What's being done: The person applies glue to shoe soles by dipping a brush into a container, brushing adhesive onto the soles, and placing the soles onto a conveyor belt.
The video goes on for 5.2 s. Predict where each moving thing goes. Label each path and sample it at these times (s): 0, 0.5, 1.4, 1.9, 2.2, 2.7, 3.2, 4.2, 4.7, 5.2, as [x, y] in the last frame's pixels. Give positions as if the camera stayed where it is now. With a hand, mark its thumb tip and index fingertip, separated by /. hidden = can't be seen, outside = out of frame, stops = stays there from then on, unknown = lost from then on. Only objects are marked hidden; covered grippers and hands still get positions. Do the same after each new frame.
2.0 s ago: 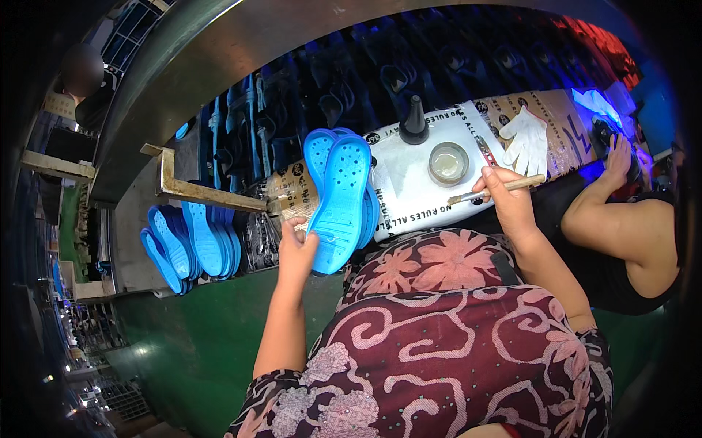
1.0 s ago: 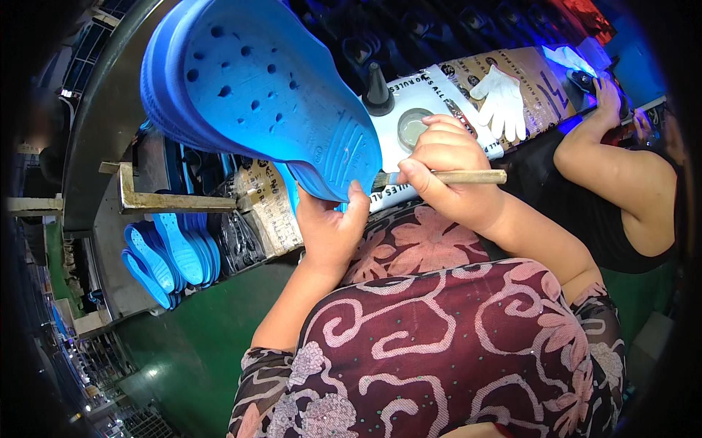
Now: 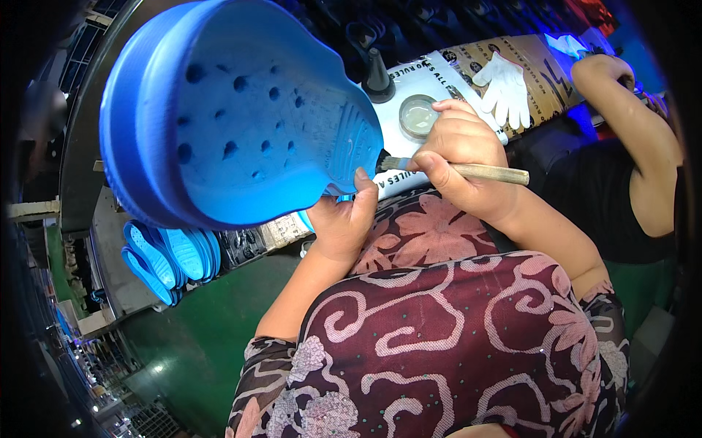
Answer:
wooden-handled glue brush: [453, 170] [451, 163] [519, 149] [551, 159] [543, 159] [488, 139] [547, 124] [542, 130] [547, 121] [551, 149]
blue shoe sole: [247, 120] [228, 133] [265, 46] hidden hidden hidden hidden hidden hidden hidden
stack of blue shoe soles: [194, 252] [194, 252] [194, 252] [194, 252] [194, 252] [194, 252] [186, 228] [283, 178] [317, 97] [317, 97]
blue shoe sole: hidden hidden hidden hidden hidden hidden [193, 219] [275, 173] [252, 181] [330, 60]
left hand: [364, 174]/[341, 152] [359, 168]/[338, 150] [338, 168]/[302, 121] unknown
right hand: [413, 166]/[424, 166] [411, 160]/[423, 165] [490, 127]/[486, 145] [539, 138]/[529, 151] [530, 139]/[518, 152] [467, 133]/[458, 150] [540, 102]/[530, 123] [534, 107]/[523, 131] [535, 97]/[523, 119] [513, 137]/[512, 152]

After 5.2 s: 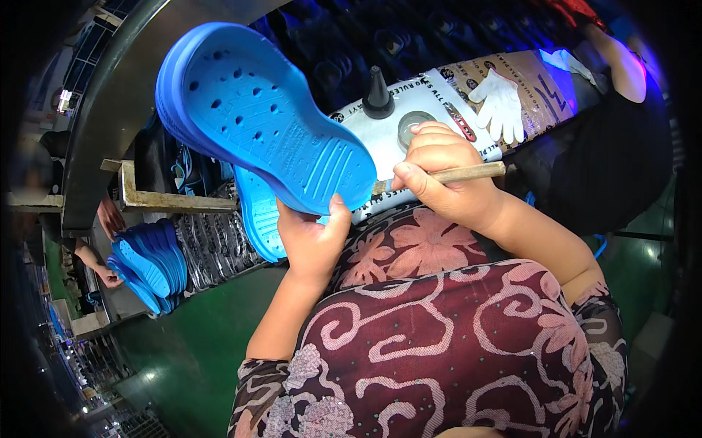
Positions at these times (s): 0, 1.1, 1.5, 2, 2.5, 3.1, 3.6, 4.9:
wooden-handled glue brush: [441, 177] [444, 184] [446, 187] [479, 163] [537, 180] [526, 176] [494, 151] [485, 123]
blue shoe sole: [269, 126] [261, 127] [239, 139] [229, 121] [565, 17] hidden hidden hidden
blue shoe sole: hidden hidden hidden hidden hidden hidden [303, 177] [288, 139]
left hand: [339, 196]/[304, 168] [345, 197]/[312, 172] [343, 194]/[320, 181] [333, 177]/[313, 152] [581, 7]/[566, 11] [395, 144]/[391, 125] [285, 214]/[273, 202] [340, 189]/[311, 162]
right hand: [396, 174]/[405, 184] [407, 181]/[417, 184] [412, 181]/[419, 189] [452, 145]/[451, 163] [525, 161]/[517, 173] [518, 158]/[504, 172] [486, 130]/[473, 151] [476, 97]/[461, 119]

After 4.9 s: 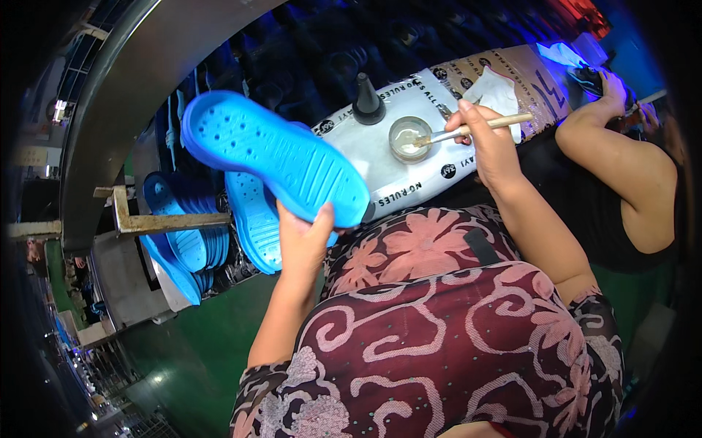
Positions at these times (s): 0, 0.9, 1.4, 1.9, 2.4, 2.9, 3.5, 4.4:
wooden-handled glue brush: [473, 129] [434, 181] [439, 193] [443, 195] [474, 177] [526, 169] [514, 166] [474, 161]
blue shoe sole: [276, 157] [270, 120] [263, 128] [248, 147] [222, 130] [562, 1] hidden hidden
left hand: [331, 203]/[301, 177] [350, 196]/[304, 161] [349, 197]/[318, 171] [347, 199]/[322, 174] [342, 181]/[314, 156] [595, 18]/[575, 11] [291, 144]/[287, 136] [259, 240]/[270, 227]
right hand: [462, 104]/[448, 126] [392, 175]/[408, 184] [399, 189]/[411, 190] [400, 194]/[417, 194] [436, 162]/[447, 176] [510, 148]/[505, 166] [504, 150]/[496, 165] [458, 142]/[454, 163]

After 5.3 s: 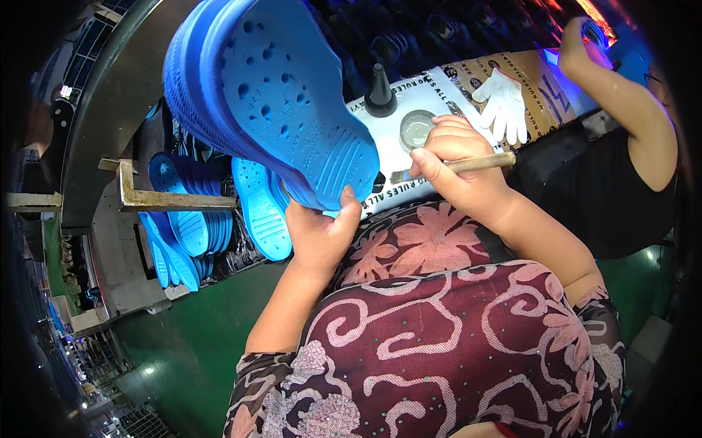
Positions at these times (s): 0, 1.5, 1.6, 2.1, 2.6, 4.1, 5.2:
wooden-handled glue brush: [453, 166] [497, 170] [469, 163] [513, 168] [539, 171] [460, 120] [451, 161]
blue shoe sole: [280, 104] [326, 154] [265, 125] [615, 61] hidden hidden hidden
blue shoe sole: [340, 104] [340, 104] [340, 104] [340, 104] [340, 104] [318, 167] [269, 96]
left hand: [349, 190]/[335, 170] [353, 189]/[343, 169] [352, 181]/[341, 153] [547, 141]/[529, 86] [577, 24]/[562, 21] [305, 195]/[316, 193] [359, 174]/[344, 157]
right hand: [415, 159]/[424, 170] [415, 163]/[425, 173] [433, 149]/[438, 164] [512, 152]/[505, 169] [534, 154]/[520, 166] [440, 110]/[442, 122] [409, 150]/[422, 163]

